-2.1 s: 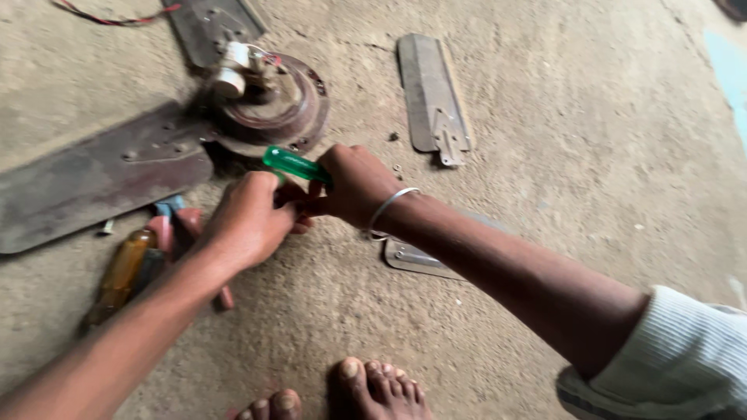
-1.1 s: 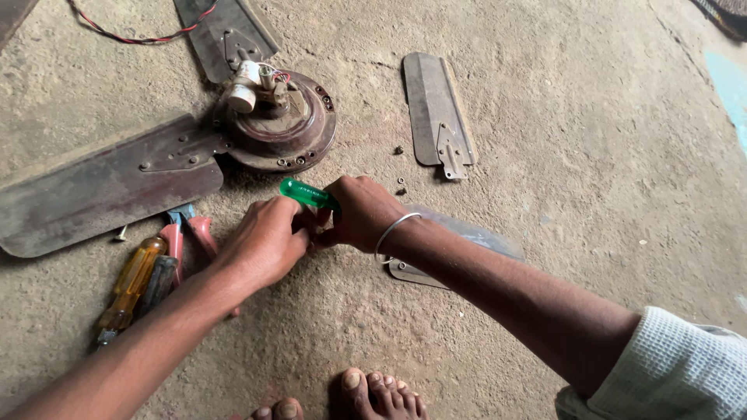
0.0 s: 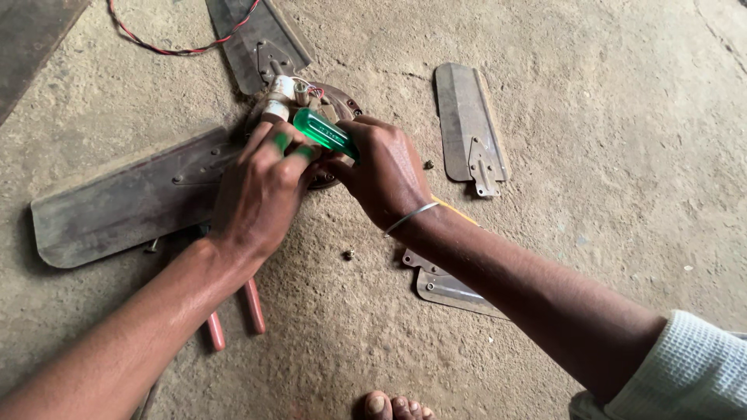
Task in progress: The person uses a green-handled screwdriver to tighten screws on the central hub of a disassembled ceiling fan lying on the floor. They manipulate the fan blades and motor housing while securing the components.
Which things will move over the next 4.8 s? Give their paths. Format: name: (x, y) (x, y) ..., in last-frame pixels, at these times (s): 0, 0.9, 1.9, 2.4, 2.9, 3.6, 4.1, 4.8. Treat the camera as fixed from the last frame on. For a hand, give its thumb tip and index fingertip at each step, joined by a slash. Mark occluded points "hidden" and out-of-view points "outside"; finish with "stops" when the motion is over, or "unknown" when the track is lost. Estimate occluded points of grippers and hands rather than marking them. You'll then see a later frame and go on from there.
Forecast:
green-handled screwdriver: (343, 142) (334, 164) (332, 186) (334, 184) (342, 185) (353, 175) stops
left hand: (291, 158)/(307, 151) (285, 171)/(293, 186) (295, 186)/(302, 187) (280, 175)/(286, 188) (287, 181)/(293, 184) (307, 178)/(306, 197) (312, 180)/(316, 190) (304, 178)/(306, 185)
right hand: (321, 167)/(332, 147) (325, 176)/(329, 167) (330, 184)/(322, 176) (333, 184)/(330, 177) (343, 184)/(337, 178) (341, 180)/(339, 170) (347, 179)/(334, 171) (347, 176)/(344, 172)

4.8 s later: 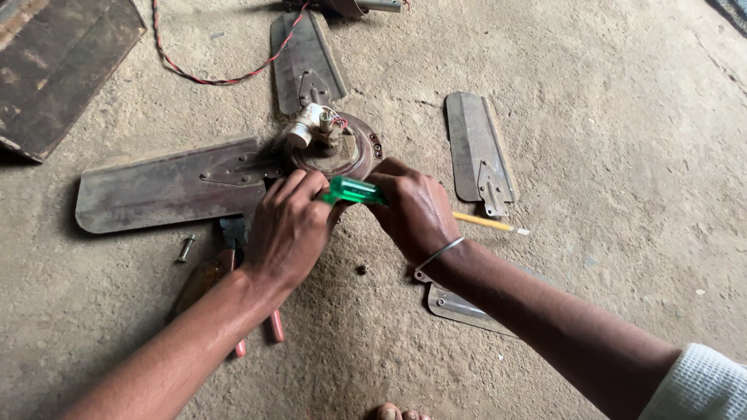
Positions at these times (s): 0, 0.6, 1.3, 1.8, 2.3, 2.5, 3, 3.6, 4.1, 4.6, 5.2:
green-handled screwdriver: (373, 195) (372, 193) (370, 199) (364, 197) (367, 197) (367, 196) (363, 197) (365, 204) (374, 202) (376, 197) (368, 209)
left hand: (323, 196)/(324, 203) (329, 200)/(327, 190) (326, 202)/(318, 224) (311, 208)/(310, 219) (312, 211)/(318, 212) (294, 213)/(310, 199) (304, 212)/(314, 203) (308, 224)/(308, 230) (309, 223)/(324, 207) (308, 223)/(324, 210) (323, 197)/(324, 202)
right hand: (364, 194)/(360, 191) (359, 199)/(359, 194) (359, 200)/(357, 199) (354, 205)/(356, 198) (353, 201)/(353, 194) (354, 201)/(353, 194) (355, 202)/(348, 195) (354, 203)/(344, 198) (363, 210)/(363, 185) (365, 201)/(354, 183) (364, 218)/(354, 204)

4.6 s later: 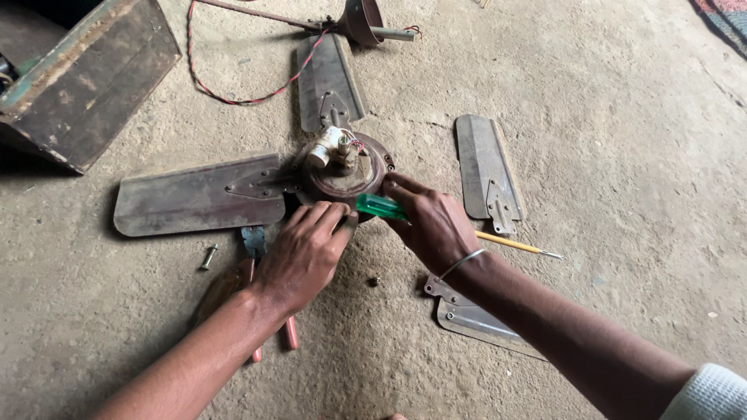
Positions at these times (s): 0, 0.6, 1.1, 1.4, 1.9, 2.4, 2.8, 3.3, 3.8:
green-handled screwdriver: (396, 210) (387, 222) (385, 219) (384, 207) (374, 203) (376, 205) (386, 203) (407, 184) (411, 178)
left hand: (329, 234)/(345, 222) (344, 209)/(345, 214) (344, 213)/(343, 216) (337, 215)/(347, 210) (316, 217)/(320, 205) (299, 224)/(300, 194) (302, 228)/(325, 208) (355, 239)/(367, 219) (355, 236)/(372, 216)
right hand: (385, 213)/(375, 196) (384, 230)/(374, 216) (383, 226)/(375, 216) (372, 218)/(372, 204) (360, 217)/(364, 198) (362, 219)/(360, 199) (376, 217)/(372, 199) (385, 196)/(402, 189) (389, 194)/(401, 183)

